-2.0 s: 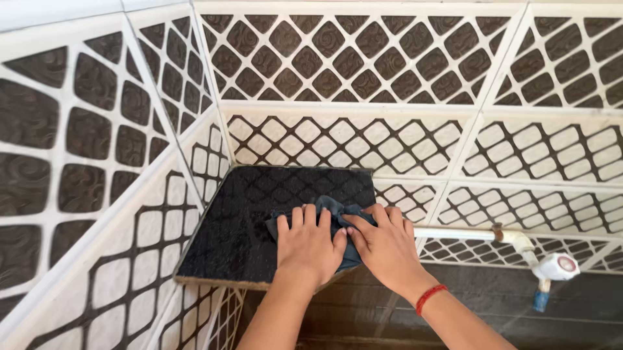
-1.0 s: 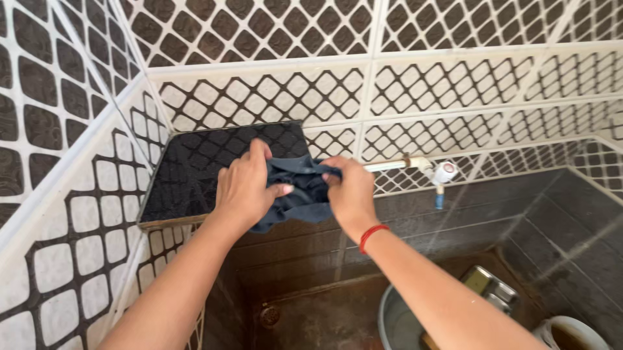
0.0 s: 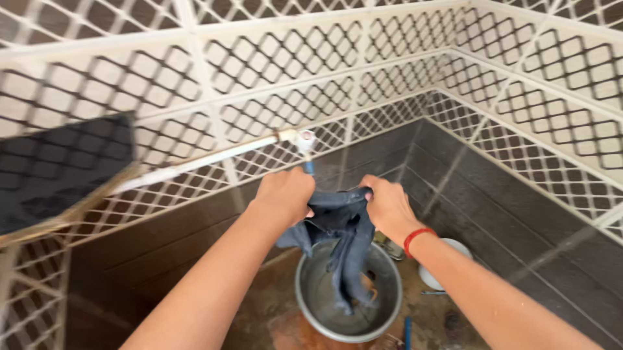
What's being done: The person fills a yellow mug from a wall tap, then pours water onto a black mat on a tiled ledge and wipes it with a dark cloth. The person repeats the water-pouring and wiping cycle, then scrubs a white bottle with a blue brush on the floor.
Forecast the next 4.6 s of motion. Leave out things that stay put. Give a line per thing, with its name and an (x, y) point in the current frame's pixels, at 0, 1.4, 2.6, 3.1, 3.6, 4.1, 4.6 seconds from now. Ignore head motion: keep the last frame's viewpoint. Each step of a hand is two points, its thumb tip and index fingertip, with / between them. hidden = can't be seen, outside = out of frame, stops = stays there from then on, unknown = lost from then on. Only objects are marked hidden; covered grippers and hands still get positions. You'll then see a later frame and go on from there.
dark blue cloth: (339, 233) (461, 318) (425, 339) stops
white jar with blue lid: hidden hidden outside outside outside outside (392, 341)
white bottle with pink cap: hidden (420, 340) hidden outside outside (360, 347) (382, 332)
left hand: (308, 218)/(299, 195) (507, 320)/(522, 295) outside/(368, 334) outside outside outside (378, 342)/(375, 338)
right hand: (372, 197)/(364, 193) (495, 318)/(495, 300) outside/(387, 340) outside outside outside/(374, 349) (395, 349)/(388, 330)

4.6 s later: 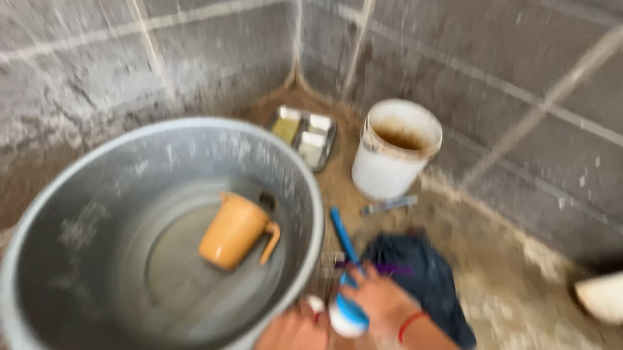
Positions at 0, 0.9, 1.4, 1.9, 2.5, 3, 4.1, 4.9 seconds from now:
white jar with blue lid: (350, 309) (376, 259) (375, 259) (379, 255) (378, 256) (375, 250) (371, 256) (375, 259)
white bottle with pink cap: (312, 309) (309, 293) (307, 285) stops
steel wool scrubber: (417, 233) (429, 205) (435, 189) (382, 229) (376, 234) (371, 224) (379, 242) (391, 236)
left hand: (319, 324)/(311, 317) (356, 244)/(354, 241) (365, 261)/(348, 226) (389, 278)/(356, 221) (386, 278)/(358, 225) (384, 270)/(355, 220) (386, 277)/(358, 224) (381, 282)/(360, 226)
right hand: (361, 322)/(338, 287) (400, 225)/(404, 206) (433, 187)/(432, 181) (376, 233)/(373, 217) (371, 239)/(365, 230) (366, 231)/(363, 226) (376, 252)/(372, 249) (383, 244)/(382, 228)

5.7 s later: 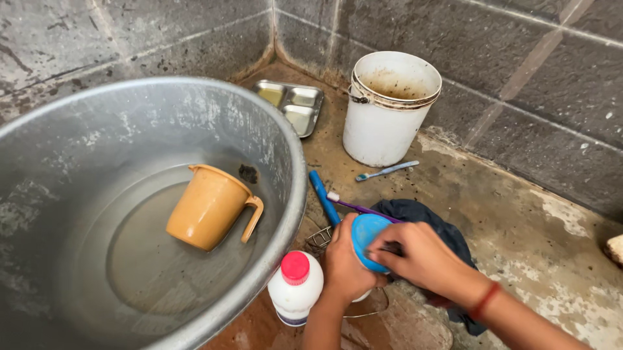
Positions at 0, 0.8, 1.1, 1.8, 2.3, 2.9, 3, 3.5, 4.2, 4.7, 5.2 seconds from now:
white jar with blue lid: (372, 249) (372, 253) (370, 261) (371, 262) (376, 269) (369, 270) (368, 270) (374, 273) (371, 268) (372, 272) (366, 272)
steel wool scrubber: (389, 250) (381, 216) (370, 228) (441, 295) (408, 259) (398, 266) (404, 263) (403, 250) (398, 246) (399, 245) (393, 254)
left hand: (385, 282)/(357, 217) (385, 279)/(356, 221) (384, 281)/(353, 219) (391, 295)/(377, 235) (389, 304)/(362, 246) (387, 295)/(351, 249) (386, 298)/(351, 248) (384, 299)/(344, 255) (394, 298)/(344, 256) (383, 303)/(352, 250) (381, 299)/(348, 250)
right hand: (380, 258)/(374, 250) (369, 224)/(366, 220) (361, 234)/(357, 228) (444, 263)/(436, 273) (401, 263)/(408, 241) (391, 272)/(386, 253) (390, 262)/(389, 244) (391, 257)/(391, 241) (387, 257)/(387, 239) (388, 250)/(391, 236) (381, 251)/(382, 237)

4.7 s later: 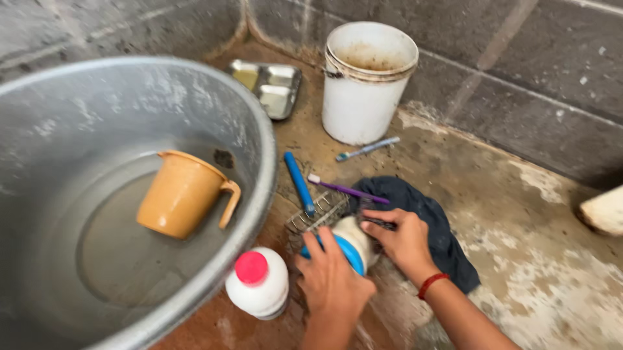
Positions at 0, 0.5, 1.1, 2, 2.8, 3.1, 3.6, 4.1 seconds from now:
white jar with blue lid: (346, 249) (340, 250) (349, 247) (351, 247) (356, 270) (362, 266) (357, 259) (366, 265)
steel wool scrubber: (376, 221) (368, 230) (379, 223) (378, 239) (380, 255) (388, 247) (381, 240) (393, 234)
left hand: (357, 281)/(324, 227) (355, 276)/(321, 228) (351, 276)/(328, 227) (366, 283)/(319, 205) (372, 296)/(339, 226) (362, 295)/(336, 235) (357, 292)/(339, 233) (358, 299)/(341, 239)
right hand: (364, 226)/(368, 212) (356, 227)/(358, 213) (366, 230)/(369, 217) (368, 238)/(375, 224) (376, 246)/(382, 235) (378, 246)/(383, 236) (373, 243)/(377, 231) (377, 234)/(379, 225)

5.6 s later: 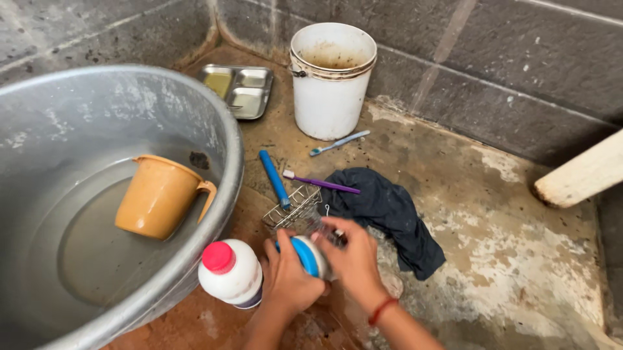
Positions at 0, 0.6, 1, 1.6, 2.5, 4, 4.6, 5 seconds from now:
white jar with blue lid: (310, 257) (315, 249) (311, 247) (302, 247) (316, 242) (302, 251) (315, 254) (311, 264)
steel wool scrubber: (333, 236) (339, 218) (338, 220) (334, 234) (345, 220) (329, 249) (345, 240) (337, 256)
left hand: (327, 286)/(293, 232) (330, 278)/(283, 229) (325, 274)/(280, 228) (327, 268)/(270, 226) (334, 270)/(292, 223) (300, 288)/(300, 238) (340, 282)/(294, 223) (335, 285)/(291, 240)
right hand: (323, 232)/(335, 217) (327, 227)/(338, 212) (323, 229)/(335, 211) (326, 238)/(336, 219) (338, 225)/(350, 211) (321, 244)/(330, 221) (336, 245)/(345, 223) (329, 261)/(337, 234)

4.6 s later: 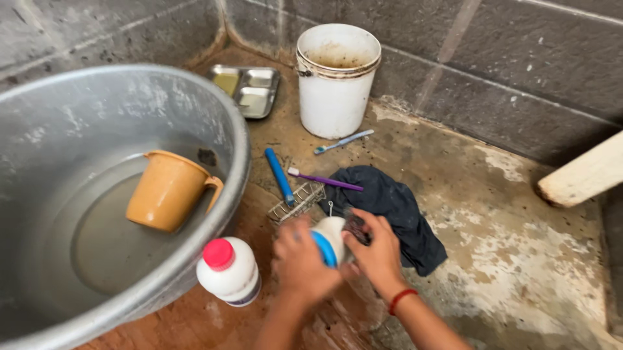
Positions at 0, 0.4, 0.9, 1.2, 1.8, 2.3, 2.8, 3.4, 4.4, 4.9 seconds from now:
white jar with blue lid: (327, 242) (324, 251) (325, 242) (325, 244) (325, 253) (325, 247) (319, 265) (311, 252) (328, 246) (325, 247)
steel wool scrubber: (356, 229) (349, 245) (353, 231) (351, 240) (339, 230) (346, 233) (354, 222) (337, 244) (357, 229) (357, 230)
left hand: (352, 270)/(306, 211) (348, 272)/(303, 228) (344, 272)/(301, 227) (345, 272)/(303, 229) (347, 280)/(306, 231) (347, 275)/(305, 231) (337, 261)/(334, 226) (305, 283)/(305, 218) (321, 277)/(324, 221) (322, 273)/(322, 223)
right hand: (348, 234)/(357, 212) (341, 250)/(348, 223) (337, 233)/(344, 212) (338, 239)/(344, 217) (331, 232)/(334, 213) (336, 237)/(339, 215) (346, 222)/(353, 205) (328, 245)/(334, 228) (348, 228)/(354, 218) (346, 228)/(353, 214)

